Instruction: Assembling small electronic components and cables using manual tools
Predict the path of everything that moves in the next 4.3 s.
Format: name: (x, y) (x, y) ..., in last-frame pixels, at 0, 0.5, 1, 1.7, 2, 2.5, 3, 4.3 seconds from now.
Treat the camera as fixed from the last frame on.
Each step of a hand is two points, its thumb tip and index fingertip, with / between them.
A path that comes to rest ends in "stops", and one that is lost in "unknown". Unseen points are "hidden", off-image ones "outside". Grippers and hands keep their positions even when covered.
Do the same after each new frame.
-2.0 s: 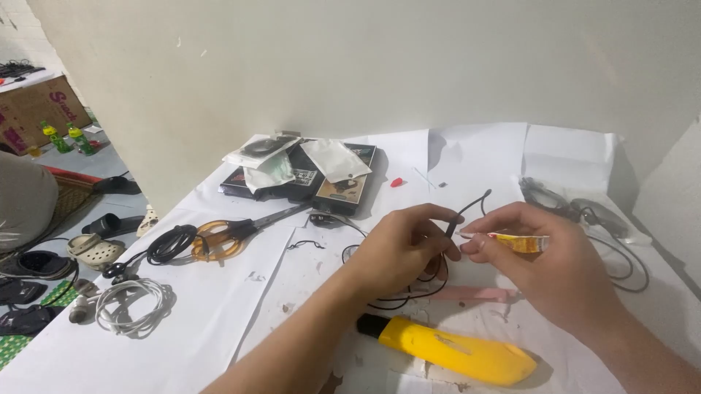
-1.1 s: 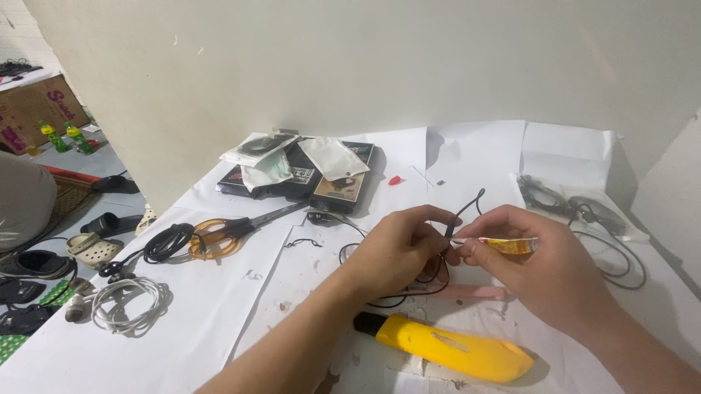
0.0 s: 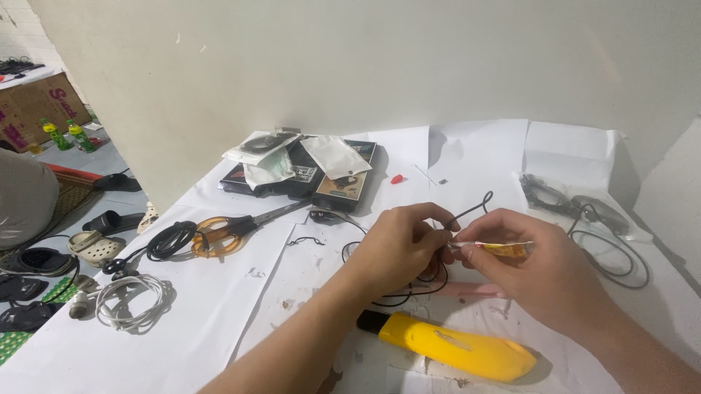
black wired earphones: (450, 224) (454, 227) (454, 228) (453, 228) (443, 219) (440, 214) stops
small glue tube: (503, 248) (516, 241) (511, 242) (513, 242) (509, 248) hidden hidden (482, 267)
left hand: (443, 239)/(454, 233) (444, 244)/(461, 235) (443, 244)/(457, 231) (441, 245)/(458, 233) (431, 238)/(447, 224) (427, 236)/(441, 231) (427, 230)/(441, 221) (428, 230)/(439, 221)
right hand: (467, 253)/(466, 246) (480, 245)/(476, 234) (476, 247)/(473, 236) (477, 249)/(473, 237) (474, 253)/(472, 247) outside/(418, 361) (470, 277)/(461, 253) (540, 306)/(513, 297)

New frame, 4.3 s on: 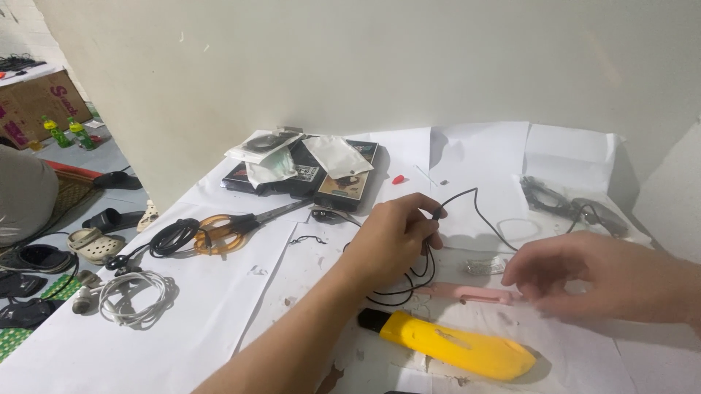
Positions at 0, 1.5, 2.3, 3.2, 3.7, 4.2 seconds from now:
black wired earphones: (439, 211) (458, 221) (447, 216) stops
thin white swab stick: hidden (501, 221) (483, 217) (487, 219) stops
left hand: (430, 228)/(441, 220) (461, 241)/(464, 230) (447, 232)/(451, 227) stops
right hand: (541, 305)/(514, 295) (503, 229)/(508, 217) outside outside outside/(488, 388) (469, 276)/(461, 271)

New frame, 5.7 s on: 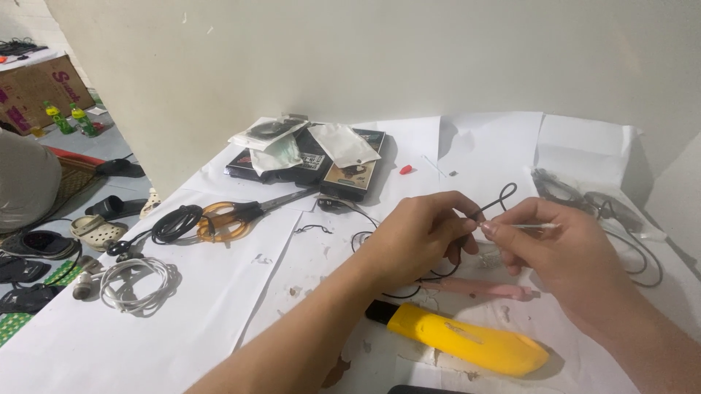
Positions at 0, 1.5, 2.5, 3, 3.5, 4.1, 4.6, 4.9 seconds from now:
right hand: (493, 235)/(491, 233) (485, 236)/(482, 240) (484, 233)/(481, 241) (488, 228)/(483, 244) (485, 226)/(480, 248) stops

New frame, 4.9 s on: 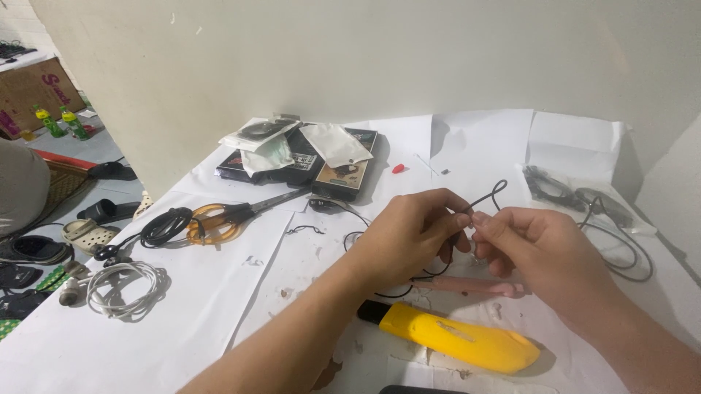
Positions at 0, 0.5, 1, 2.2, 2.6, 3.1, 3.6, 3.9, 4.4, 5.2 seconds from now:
black wired earphones: (466, 209) (466, 209) (467, 209) (453, 200) (463, 211) (467, 224) (467, 228) (467, 226) (467, 222) (465, 230)
left hand: (465, 225)/(470, 223) (466, 225)/(471, 224) (467, 225)/(472, 224) (449, 216)/(457, 208) (446, 221)/(468, 215) (451, 230)/(469, 227) (452, 232)/(465, 235) (452, 232)/(467, 232) stops
right hand: (478, 223)/(469, 247) (477, 222)/(470, 246) (479, 224)/(470, 248) (516, 208)/(523, 215) (509, 215)/(519, 205) (486, 230)/(488, 223) (482, 237)/(484, 229) (481, 236)/(484, 229) (489, 231)/(494, 220) outside/(412, 379)

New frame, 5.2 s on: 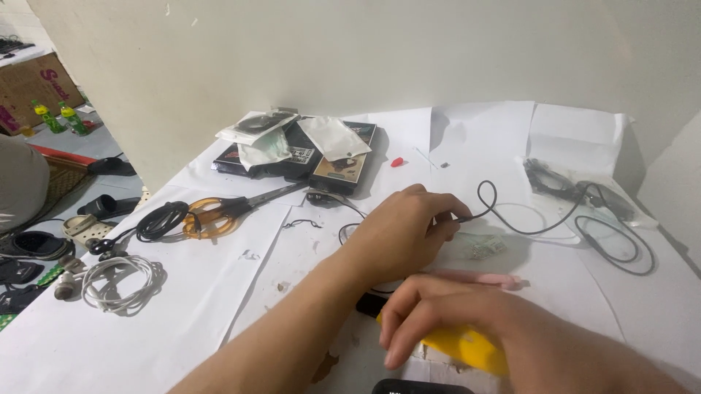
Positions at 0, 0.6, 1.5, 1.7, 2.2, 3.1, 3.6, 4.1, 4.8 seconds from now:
black wired earphones: (462, 220) (464, 217) (460, 213) (459, 212) (454, 207) (455, 208) (455, 206) (467, 216) (469, 211)
yellow utility knife: (458, 340) (458, 340) (447, 326) (442, 327) (440, 320) stops
left hand: (447, 222)/(464, 218) (443, 234)/(461, 218) (442, 223)/(457, 215) (442, 222)/(459, 213) (440, 216)/(455, 208) (440, 219)/(455, 208) (440, 216)/(456, 204) (452, 221)/(468, 216) (457, 221)/(464, 216)
right hand: outside/(408, 369) (455, 340)/(428, 304) (472, 365)/(447, 320) (465, 366)/(440, 320) (491, 253)/(484, 238) (475, 341)/(462, 310) (486, 252)/(472, 241) (487, 235)/(481, 219) (488, 214)/(487, 216)

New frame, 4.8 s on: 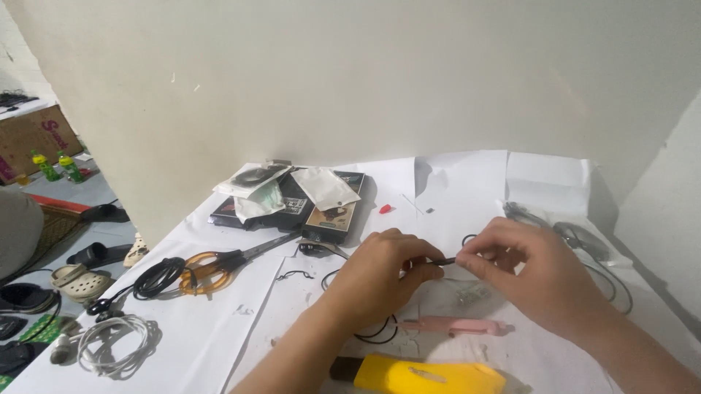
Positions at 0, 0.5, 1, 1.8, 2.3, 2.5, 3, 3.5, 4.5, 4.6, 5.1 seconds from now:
black wired earphones: (445, 262) (462, 241) (425, 206) (437, 227) (430, 223) (433, 226) (461, 222) (522, 211) (490, 232) (489, 232) (482, 232)
left hand: (434, 273)/(440, 267) (409, 243)/(415, 243) (374, 224)/(383, 205) outside/(528, 390) (404, 260)/(414, 218) (410, 270)/(407, 235) (389, 267)/(403, 266) (365, 219)/(374, 221) (447, 270)/(456, 257) (449, 270)/(454, 252) (425, 256)/(443, 245)
right hand: (463, 264)/(462, 265) (490, 248)/(498, 245) (502, 233)/(504, 235) (498, 234)/(500, 241) (496, 231)/(492, 234) (493, 237)/(491, 239) (550, 204)/(538, 201) (658, 269)/(660, 240) (445, 273)/(432, 262) (447, 276)/(434, 278) (456, 265)/(432, 287)

